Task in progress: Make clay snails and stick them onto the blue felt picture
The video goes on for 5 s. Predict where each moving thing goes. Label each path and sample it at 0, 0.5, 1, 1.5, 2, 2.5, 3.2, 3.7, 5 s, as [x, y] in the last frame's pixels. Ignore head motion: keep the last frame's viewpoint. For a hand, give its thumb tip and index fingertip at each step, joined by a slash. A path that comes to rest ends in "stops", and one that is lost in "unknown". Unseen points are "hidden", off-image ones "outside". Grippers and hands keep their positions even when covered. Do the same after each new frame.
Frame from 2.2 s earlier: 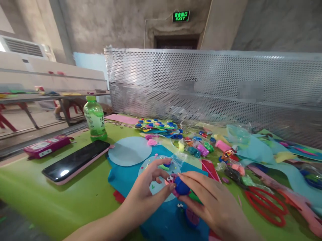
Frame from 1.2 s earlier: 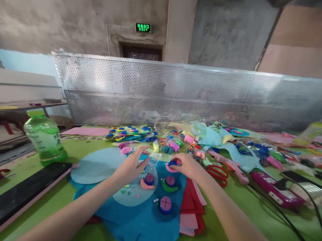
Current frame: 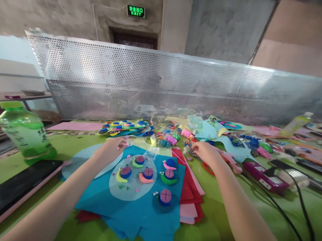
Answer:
pink clay snail with blue shell: [170, 164] [170, 164] [170, 164] [170, 164] [170, 157] [165, 160] [160, 166] [158, 163] [170, 159]
left hand: [126, 144]/[127, 143] [138, 149]/[138, 149] [146, 155]/[146, 155] [147, 156]/[147, 156] [148, 155]/[150, 147] [160, 169]/[157, 144] [163, 163]/[159, 149] [160, 160]/[156, 148] [180, 166]/[178, 153]
right hand: [192, 151]/[191, 151] [185, 155]/[185, 154] [172, 159]/[171, 159] [170, 162]/[169, 161] [170, 159]/[169, 151] [167, 161]/[167, 138] [161, 168]/[161, 145] [162, 160]/[160, 156] [171, 144]/[174, 158]

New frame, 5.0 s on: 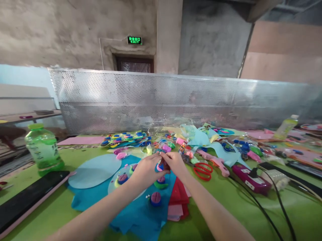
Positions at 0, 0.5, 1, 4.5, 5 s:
left hand: [168, 171]/[167, 159] [149, 157]/[154, 152] [131, 139]/[135, 141] [138, 165]/[135, 138] [151, 159]/[149, 157]
right hand: [160, 151]/[164, 164] [160, 144]/[160, 138] [144, 117]/[146, 113] [130, 160]/[126, 166] [161, 161]/[161, 163]

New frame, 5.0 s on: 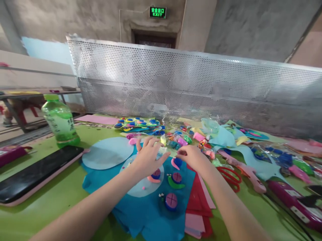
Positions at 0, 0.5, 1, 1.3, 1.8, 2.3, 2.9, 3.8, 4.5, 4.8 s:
pink clay snail with blue shell: [177, 163] [175, 162] [172, 149] [171, 147] [170, 149] [173, 149] [173, 149] [174, 151] [171, 153] [171, 153]
left hand: [168, 152]/[164, 148] [169, 159]/[166, 155] [174, 154]/[165, 138] [176, 151]/[169, 136] [175, 149]/[167, 135] [174, 146]/[169, 131] [173, 145]/[168, 130] [172, 143]/[166, 132] [172, 147]/[165, 136] [172, 145]/[166, 135]
right hand: [177, 155]/[177, 157] [177, 162]/[173, 156] [172, 155]/[172, 140] [172, 154]/[174, 142] [171, 155]/[172, 140] [172, 154]/[171, 143] [171, 153]/[170, 140] [171, 153]/[168, 143] [169, 156]/[167, 144] [171, 152]/[167, 143]

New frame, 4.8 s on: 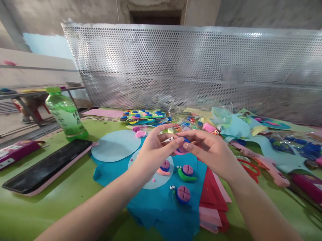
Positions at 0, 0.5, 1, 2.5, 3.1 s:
right hand: [182, 145]/[177, 135] [184, 141]/[178, 136] [182, 142]/[178, 136] [177, 153]/[176, 140] [179, 153]/[178, 140]

